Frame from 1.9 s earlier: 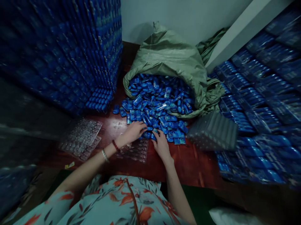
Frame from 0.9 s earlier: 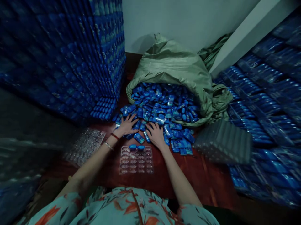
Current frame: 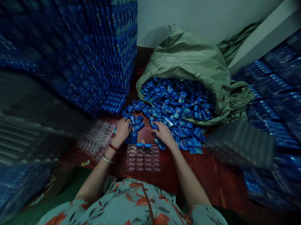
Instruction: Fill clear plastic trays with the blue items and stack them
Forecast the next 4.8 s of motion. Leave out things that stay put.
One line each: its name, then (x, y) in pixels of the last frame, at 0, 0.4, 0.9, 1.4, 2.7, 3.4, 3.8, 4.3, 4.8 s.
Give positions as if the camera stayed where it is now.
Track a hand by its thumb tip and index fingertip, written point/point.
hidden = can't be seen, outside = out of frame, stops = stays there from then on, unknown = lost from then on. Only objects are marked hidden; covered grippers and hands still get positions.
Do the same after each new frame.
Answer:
small blue item: (127, 120) (131, 119) (123, 146) (130, 150) (139, 149) stops
small blue item: (154, 127) (165, 148) (166, 159) (164, 155) (148, 149) stops
small blue item: (128, 137) (128, 137) (128, 137) (128, 137) (128, 137) (128, 137) (129, 136) (135, 159) (139, 155)
small blue item: hidden hidden (162, 142) (162, 142) (162, 142) (162, 142) (163, 146) (152, 158) (147, 156)
left hand: (130, 126)/(131, 122) (132, 127)/(133, 121) (125, 146)/(123, 141) (126, 149)/(127, 143) (135, 157)/(142, 150) (135, 152)/(140, 146) (130, 138)/(129, 133) (130, 164)/(135, 158) (136, 160)/(141, 157)
right hand: (154, 129)/(153, 124) (169, 146)/(169, 143) (168, 160)/(169, 157) (165, 154)/(165, 148) (152, 156)/(145, 152) (152, 156)/(148, 147) (162, 147)/(165, 146) (157, 164)/(153, 158) (157, 164)/(148, 156)

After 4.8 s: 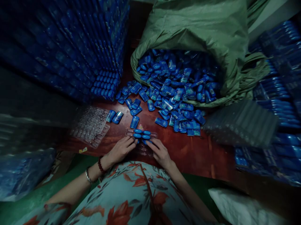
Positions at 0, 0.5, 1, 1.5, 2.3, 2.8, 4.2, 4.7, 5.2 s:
clear plastic tray: (141, 142) (142, 141) (141, 143) (141, 143) (141, 139) (145, 131) (148, 126) (145, 124) (145, 124)
small blue item: (136, 141) (137, 140) (136, 132) stops
small blue item: (145, 142) (145, 141) (145, 134) stops
small blue item: (135, 122) (135, 122) (137, 121) (123, 140) (137, 147) (141, 136) (143, 127) (136, 137) (136, 137)
small blue item: (161, 122) (161, 122) (159, 124) (159, 148) (144, 146) (151, 136) (151, 129) (144, 138) (144, 138)
small blue item: hidden hidden hidden hidden hidden hidden (130, 103) (128, 98) (124, 114)
left hand: (134, 146)/(139, 143) (134, 145)/(140, 140) (138, 121)/(134, 120) (124, 143)/(122, 134) (131, 148)/(138, 143) (129, 145)/(136, 141) (142, 128)/(143, 127) (138, 103)/(136, 99) (124, 117)/(124, 113)
right hand: (155, 148)/(146, 142) (149, 147)/(141, 140) (160, 125)/(162, 123) (162, 151)/(161, 145) (148, 152)/(142, 149) (143, 145)/(140, 141) (154, 140)/(149, 139) (164, 113)/(159, 111) (147, 109)/(147, 102)

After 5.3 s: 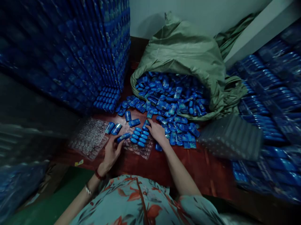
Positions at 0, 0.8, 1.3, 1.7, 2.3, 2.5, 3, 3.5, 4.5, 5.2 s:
clear plastic tray: (139, 141) (137, 148) (137, 147) (137, 146) (137, 144) (137, 146) (137, 146) (137, 146) (136, 145) (140, 144)
small blue item: (124, 137) (128, 154) (131, 153) stops
small blue item: hidden (162, 136) (140, 159) (138, 155) (140, 154) stops
small blue item: (135, 122) (135, 122) (135, 122) (135, 122) (135, 122) (135, 122) (125, 131) (120, 155) (131, 159) (132, 154)
small blue item: hidden (159, 140) (159, 140) (159, 140) (159, 140) (160, 139) (167, 145) (142, 161) (140, 159) (139, 158)
left hand: (123, 140)/(121, 135) (125, 160)/(132, 155) (128, 164)/(135, 158) (128, 160)/(134, 157) (129, 156)/(135, 151) (129, 133)/(130, 127) (124, 133)/(124, 131) (118, 157)/(117, 151) (124, 165)/(131, 158) (127, 158)/(135, 153)
right hand: (147, 125)/(148, 119) (162, 137)/(163, 134) (149, 167)/(141, 162) (145, 161)/(138, 158) (140, 159)/(136, 153) (158, 148)/(151, 140) (162, 148)/(163, 142) (150, 166)/(143, 162) (147, 167)/(138, 161) (144, 160)/(138, 155)

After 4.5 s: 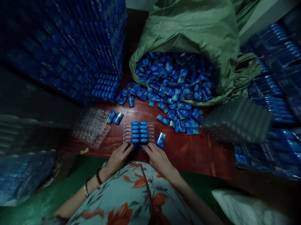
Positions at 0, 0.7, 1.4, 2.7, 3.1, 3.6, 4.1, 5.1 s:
small blue item: (135, 146) (134, 142) (136, 141) stops
small blue item: (118, 118) (118, 118) (118, 118) (127, 121) (129, 119) (134, 119) (134, 116) (133, 119)
small blue item: (163, 119) (163, 119) (163, 119) (164, 122) (161, 128) (162, 129) (159, 127) (158, 121)
left hand: (127, 152)/(135, 145) (130, 145)/(138, 141) (131, 142)/(140, 136) (126, 125)/(127, 118) (126, 122)/(129, 118) (131, 121)/(135, 117) (132, 119)/(137, 118) (134, 121)/(138, 120)
right hand: (150, 153)/(141, 148) (147, 147)/(142, 142) (147, 145)/(142, 139) (166, 125)/(165, 118) (161, 131)/(162, 125) (165, 128)/(164, 128) (159, 130)/(159, 130) (160, 122)/(155, 121)

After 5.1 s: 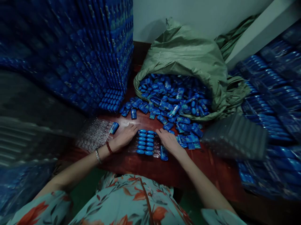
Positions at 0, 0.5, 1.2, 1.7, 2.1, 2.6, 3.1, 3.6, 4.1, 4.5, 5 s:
clear plastic tray: (145, 144) (146, 140) (146, 140) (146, 140) (146, 140) (146, 140) (146, 140) (146, 140) (146, 140) (146, 140) (146, 137)
small blue item: (114, 128) (114, 128) (125, 128) (133, 134) (135, 134) (136, 132) (138, 129) stops
small blue item: (164, 153) (162, 151) (168, 150) (158, 139) (157, 138) (159, 134) stops
small blue item: hidden hidden hidden hidden hidden hidden (134, 109) (122, 135) (134, 133) (135, 131) (134, 130)
small blue item: hidden hidden hidden hidden hidden hidden (166, 122) (170, 142) (159, 142) (158, 140) (155, 140)
left hand: (135, 132)/(139, 131) (126, 132)/(123, 124) (126, 130)/(127, 127) (129, 136)/(134, 133) (131, 137)/(137, 135) (135, 135)/(139, 132) (136, 115)/(136, 107) (124, 138)/(120, 132) (130, 136)/(135, 132) (131, 133)/(136, 131) (132, 132)/(136, 132)
right hand: (160, 134)/(155, 133) (164, 145)/(163, 142) (167, 153)/(168, 151) (163, 143)/(157, 138) (159, 141)/(155, 140) (162, 139)/(157, 133) (169, 128)/(163, 123) (172, 141)/(172, 136) (163, 144)/(158, 140) (161, 143)/(156, 141) (161, 144)/(155, 141)

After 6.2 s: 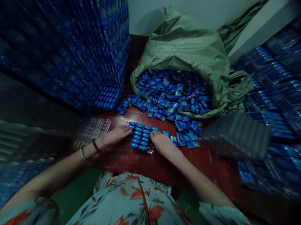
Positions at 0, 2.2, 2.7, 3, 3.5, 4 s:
small blue item: (166, 134) (166, 146) (156, 145) stops
right hand: (156, 138)/(152, 138) (166, 146)/(168, 142) (160, 149)/(152, 143) (160, 149)/(152, 144) (159, 148)/(152, 143) (161, 118)/(160, 114)

